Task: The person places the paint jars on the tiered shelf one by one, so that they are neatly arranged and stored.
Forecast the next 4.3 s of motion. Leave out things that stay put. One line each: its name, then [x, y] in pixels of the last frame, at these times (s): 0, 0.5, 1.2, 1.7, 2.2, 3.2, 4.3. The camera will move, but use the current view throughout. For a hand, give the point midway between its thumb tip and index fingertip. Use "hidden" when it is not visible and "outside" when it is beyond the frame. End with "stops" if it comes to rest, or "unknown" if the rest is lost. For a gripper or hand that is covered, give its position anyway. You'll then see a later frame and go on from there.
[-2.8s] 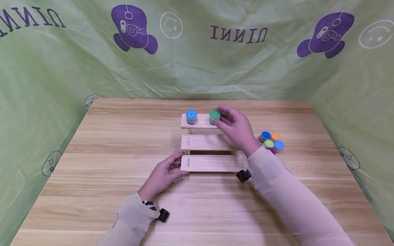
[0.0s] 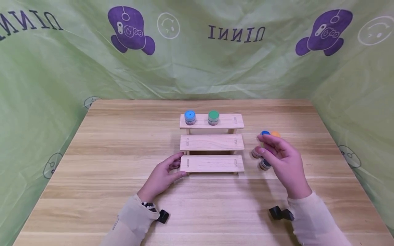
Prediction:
right hand: [262, 143] [271, 148] [271, 156] [271, 157] [271, 158] [267, 160] [267, 161]

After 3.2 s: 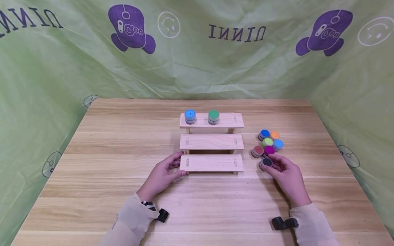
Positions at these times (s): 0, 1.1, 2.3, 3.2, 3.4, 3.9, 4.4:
black paint jar: [266, 163] [266, 163] [267, 157] [262, 149] [261, 147] [256, 140] [255, 133]
right hand: [267, 160] [267, 160] [266, 153] [262, 145] [261, 142] [256, 137] [254, 130]

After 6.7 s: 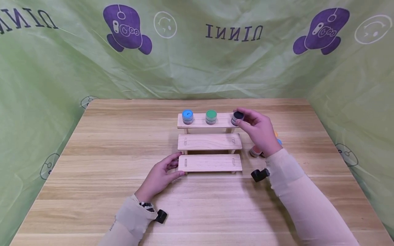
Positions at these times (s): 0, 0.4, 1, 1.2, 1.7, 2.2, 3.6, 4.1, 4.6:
right hand: [236, 114] [235, 113] [233, 113] [234, 113] [234, 112] [239, 111] [279, 124] [283, 127] [282, 134]

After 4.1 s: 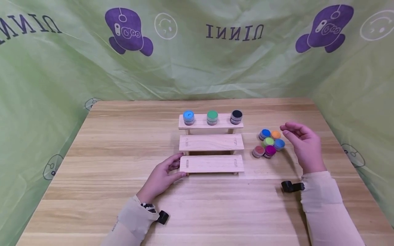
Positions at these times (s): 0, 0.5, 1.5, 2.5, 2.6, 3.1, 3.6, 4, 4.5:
light blue paint jar: [279, 145] [279, 145] [279, 145] [279, 144] [279, 144] [281, 142] [280, 139] [276, 139] [271, 140]
right hand: [286, 127] [285, 134] [282, 142] [282, 142] [282, 141] [283, 140] [282, 138] [278, 138] [273, 139]

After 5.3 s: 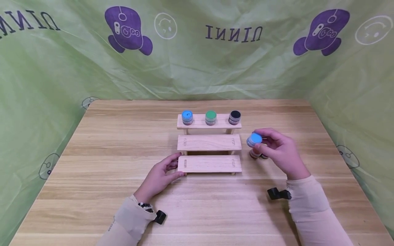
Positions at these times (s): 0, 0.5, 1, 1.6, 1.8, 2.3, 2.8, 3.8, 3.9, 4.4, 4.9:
light blue paint jar: [254, 140] [238, 141] [226, 142] [214, 142] [209, 141] [200, 142] [195, 141] [189, 140] stops
right hand: [256, 139] [240, 141] [227, 141] [214, 141] [210, 141] [200, 141] [195, 140] [187, 139] [187, 139] [187, 139] [192, 139]

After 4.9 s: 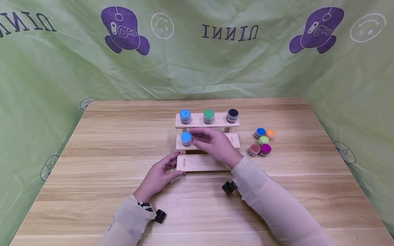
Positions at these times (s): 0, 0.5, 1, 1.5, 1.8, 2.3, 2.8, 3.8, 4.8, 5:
right hand: [191, 138] [200, 138] [210, 138] [218, 143] [224, 145] [234, 146] [245, 145] [265, 145] [270, 145] [269, 147]

